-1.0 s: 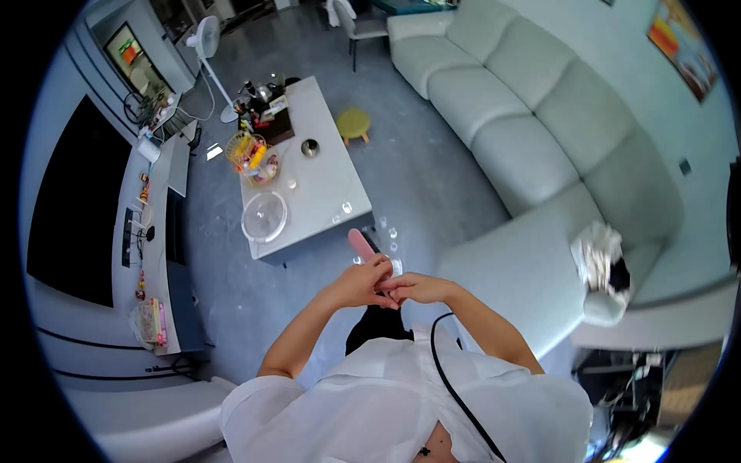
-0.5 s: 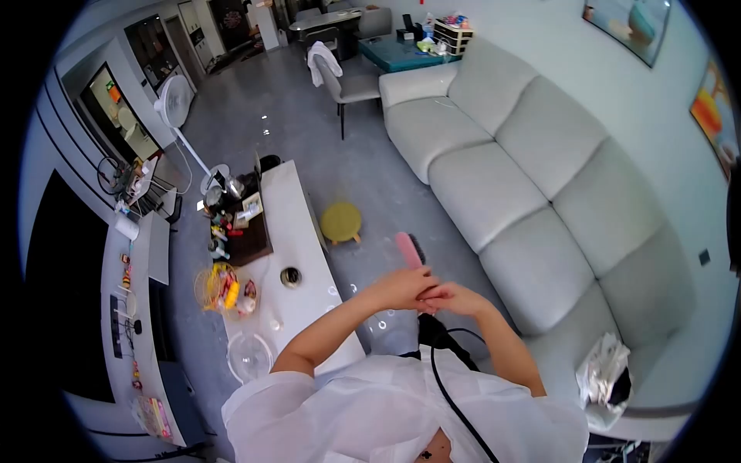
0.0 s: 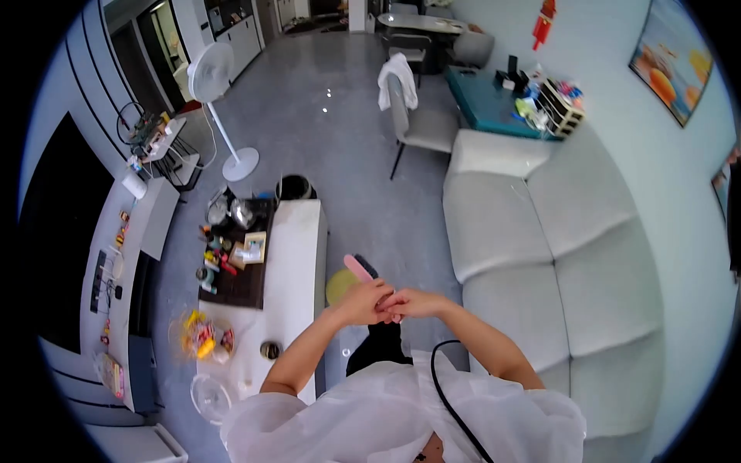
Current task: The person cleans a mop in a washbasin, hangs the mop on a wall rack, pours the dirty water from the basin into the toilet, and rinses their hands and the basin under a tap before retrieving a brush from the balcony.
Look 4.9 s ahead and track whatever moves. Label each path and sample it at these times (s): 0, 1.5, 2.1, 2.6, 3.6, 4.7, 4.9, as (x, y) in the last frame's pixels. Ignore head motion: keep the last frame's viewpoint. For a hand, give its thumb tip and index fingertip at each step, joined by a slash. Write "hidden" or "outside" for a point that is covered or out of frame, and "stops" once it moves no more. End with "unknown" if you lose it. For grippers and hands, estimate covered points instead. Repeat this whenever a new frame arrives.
pink scrub brush: (362, 272) (287, 35) (232, 42) (205, 47) (164, 64) (182, 50) (178, 52)
left hand: (394, 313)/(391, 298) (294, 38)/(293, 37) (240, 41)/(239, 40) (211, 47)/(209, 46) (165, 67)/(166, 63) (181, 52)/(183, 49) (180, 53)/(180, 52)
right hand: (392, 309)/(380, 311) (292, 41)/(290, 43) (238, 44)/(237, 45) (209, 50)/(208, 51) (165, 68)/(164, 69) (181, 52)/(182, 53) (178, 54)/(178, 55)

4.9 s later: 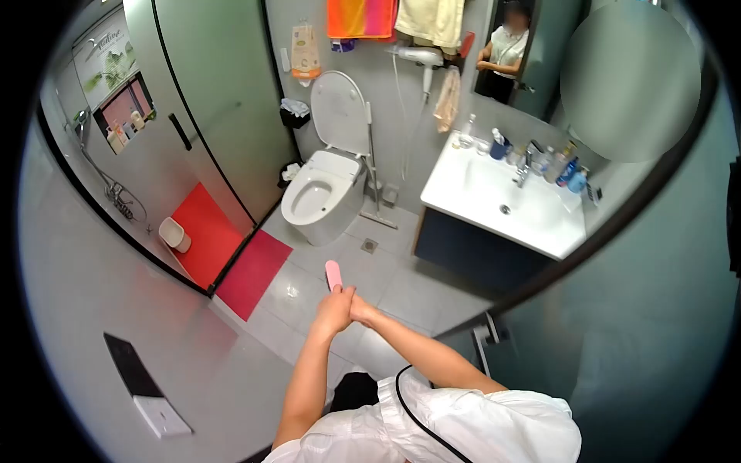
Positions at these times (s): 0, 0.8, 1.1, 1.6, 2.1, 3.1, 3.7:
pink scrub brush: (333, 277) (207, 188) (161, 200) (148, 188) (142, 177) (164, 171) (174, 173)
left hand: (351, 316)/(353, 289) (217, 201)/(216, 188) (171, 205)/(167, 194) (150, 195)/(147, 188) (146, 179)/(147, 181) (169, 170)/(167, 171) (170, 170)/(172, 172)
right hand: (333, 302)/(332, 297) (211, 200)/(212, 202) (169, 212)/(167, 213) (149, 196)/(150, 196) (142, 180)/(145, 177) (190, 127)/(192, 128) (172, 179)/(174, 180)

